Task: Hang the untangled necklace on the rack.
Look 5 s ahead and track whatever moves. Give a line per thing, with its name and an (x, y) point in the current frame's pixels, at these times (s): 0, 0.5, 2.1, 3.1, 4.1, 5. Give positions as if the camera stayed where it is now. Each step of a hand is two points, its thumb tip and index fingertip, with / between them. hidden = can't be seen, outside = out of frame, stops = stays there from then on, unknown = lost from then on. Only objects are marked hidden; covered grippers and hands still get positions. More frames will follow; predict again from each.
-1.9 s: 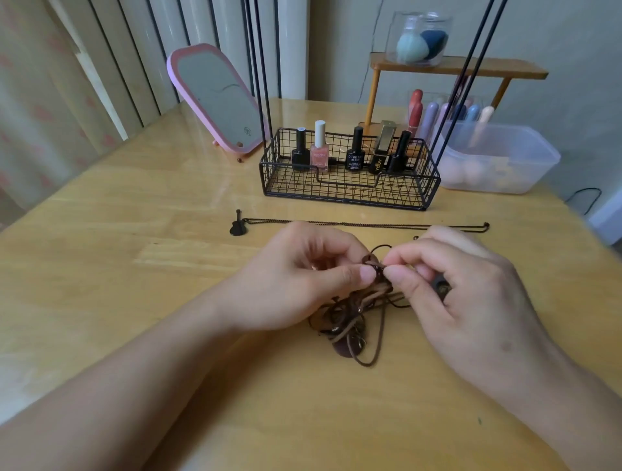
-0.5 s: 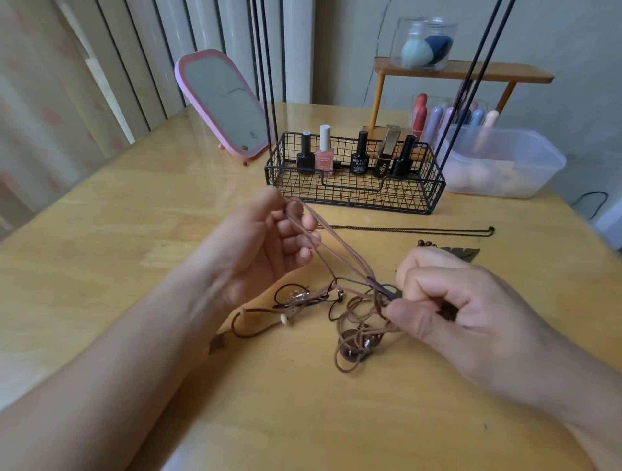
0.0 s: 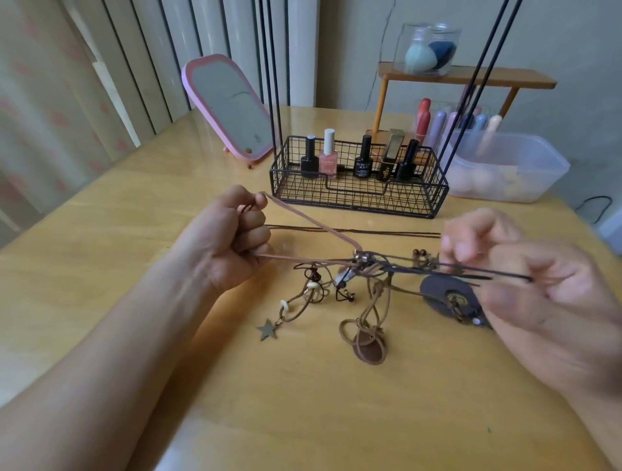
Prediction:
tangled bunch of brown cord necklaces: (363, 284) (372, 296) (350, 279) (358, 303) (372, 312) (363, 306)
black cord necklace with camera pendant: hidden hidden hidden (470, 397) (459, 366) (386, 266)
left hand: (258, 204)/(260, 203) (225, 189)/(230, 186) (348, 251)/(341, 266) (366, 262)/(364, 300) (401, 292)/(391, 296) (366, 241)/(347, 276)

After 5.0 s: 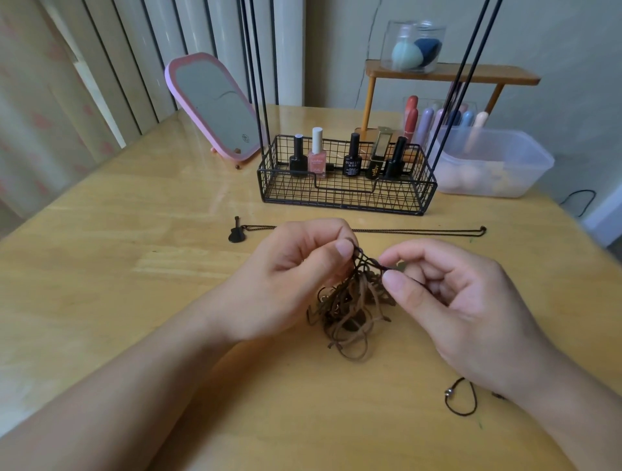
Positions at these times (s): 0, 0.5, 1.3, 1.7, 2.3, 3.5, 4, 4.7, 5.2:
tangled bunch of brown cord necklaces: (352, 306) (354, 317) (335, 312) (342, 315) (345, 317) (334, 312) (335, 322) stops
black cord necklace with camera pendant: (374, 264) (377, 264) (302, 275) (357, 300) (358, 285) (353, 274) (353, 282) (349, 288) (366, 291)
left hand: (353, 240)/(336, 276) (362, 238)/(353, 270) (188, 173)/(200, 181) (357, 261)/(368, 257) (359, 277)/(353, 286) (346, 232)/(344, 249) (348, 245)/(345, 260) (350, 247)/(346, 261) (366, 264)/(365, 276)
right hand: (392, 280)/(376, 267) (373, 289)/(362, 281) (356, 323)/(349, 322) (367, 311)/(363, 304) (375, 302)/(367, 295) (372, 294)/(370, 289) (365, 307)/(363, 299) (372, 301)/(369, 313) (362, 328)/(391, 318)

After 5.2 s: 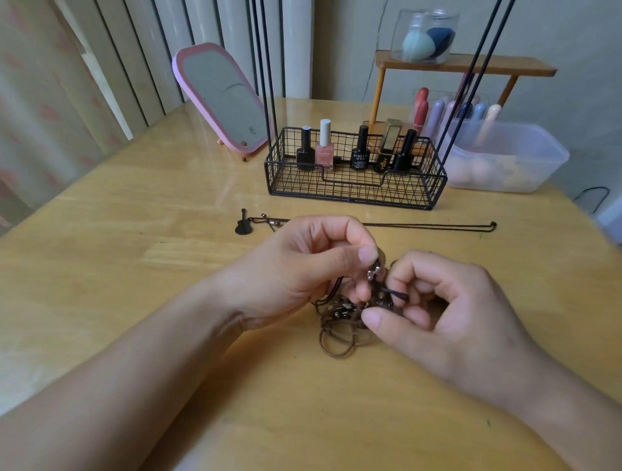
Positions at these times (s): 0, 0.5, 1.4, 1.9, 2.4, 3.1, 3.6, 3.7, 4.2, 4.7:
tangled bunch of brown cord necklaces: (346, 316) (346, 320) (342, 312) (351, 322) (348, 321) (345, 313) (361, 313) stops
black cord necklace with camera pendant: (375, 284) (367, 284) (358, 273) (373, 278) (371, 281) (356, 241) (396, 233) (405, 216) (383, 223) (384, 229)
left hand: (375, 257)/(375, 268) (371, 255)/(370, 269) (356, 235)/(353, 246) (358, 246)/(373, 270) (372, 262)/(360, 282) (356, 216)/(348, 243) (380, 255)/(373, 258) (349, 246)/(343, 255) (267, 204)/(271, 210) (264, 217)/(270, 217)
right hand: (371, 321)/(400, 311) (373, 313)/(378, 305) (379, 279)/(391, 282) (391, 266)/(395, 270) (386, 276)/(392, 282) (356, 316)/(373, 316) (441, 218)/(431, 231) (519, 177)/(505, 189) (489, 209)/(495, 218) (484, 223)/(491, 222)

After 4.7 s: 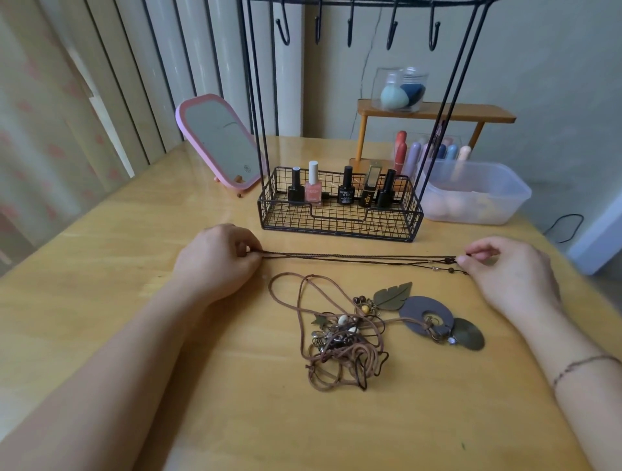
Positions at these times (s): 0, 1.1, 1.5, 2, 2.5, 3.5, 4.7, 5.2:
tangled bunch of brown cord necklaces: (345, 342) (345, 342) (345, 342) (345, 342) (345, 342) (333, 328) (302, 319) (299, 322)
black cord necklace with silver flower pendant: hidden hidden hidden hidden hidden hidden (303, 315) (290, 306)
left hand: (257, 251)/(262, 251) (256, 247)/(266, 234) (280, 262)/(281, 249) (258, 250)/(265, 244) (290, 262)/(295, 247) (235, 206)/(242, 201) (280, 294)/(293, 284) (235, 241)/(246, 245)
right hand: (459, 254)/(465, 253) (475, 259)/(456, 242) (469, 258)/(458, 248) (462, 258)/(458, 254) (437, 256)/(431, 243) (393, 315)/(396, 324) (436, 376)/(445, 382) (363, 373)/(371, 365)

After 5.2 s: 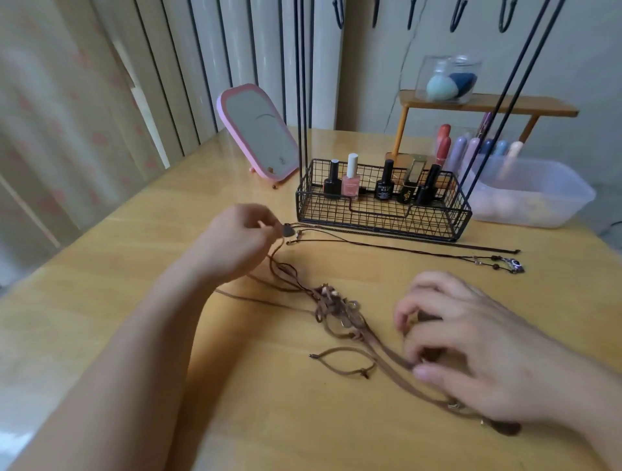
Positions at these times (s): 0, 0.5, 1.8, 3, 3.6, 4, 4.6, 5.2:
tangled bunch of brown cord necklaces: (342, 319) (343, 334) (373, 359) (361, 349) (358, 342) (353, 345) (357, 354) (357, 354)
black cord necklace with silver flower pendant: (328, 301) (332, 309) (434, 290) (404, 295) (396, 284) (406, 280) (456, 286) (481, 239)
left hand: (275, 232)/(286, 237) (317, 290)/(333, 279) (359, 318)/(365, 302) (363, 265)/(367, 262) (319, 212)/(324, 197) (278, 208)/(288, 190) (285, 245)/(273, 237) (364, 240)/(363, 264)
right hand: (410, 378)/(418, 370) (343, 307)/(343, 282) (489, 234)/(476, 241) (439, 307)/(431, 304) (444, 272)/(446, 282) (466, 258)/(466, 270) (520, 217)/(519, 222) (609, 188)/(586, 210)

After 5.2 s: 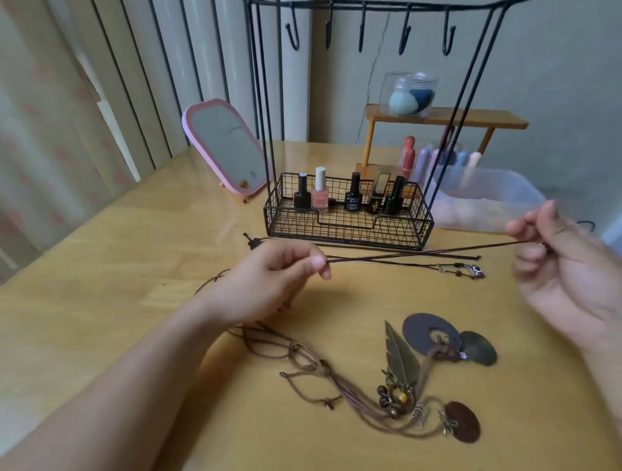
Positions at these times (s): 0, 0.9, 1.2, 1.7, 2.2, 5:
tangled bunch of brown cord necklaces: (330, 374) (330, 374) (330, 374) (332, 326) (314, 317) hidden
black cord necklace with silver flower pendant: (432, 252) (365, 276) (372, 274) stops
left hand: (326, 255)/(326, 279) (248, 255)/(241, 258) (346, 368)/(349, 333) (321, 301)/(312, 306) (280, 305)/(262, 315) unknown
right hand: (544, 200)/(526, 220) (463, 280)/(486, 280) (427, 383)/(395, 325) (539, 319)/(492, 282) (497, 304)/(507, 288) unknown

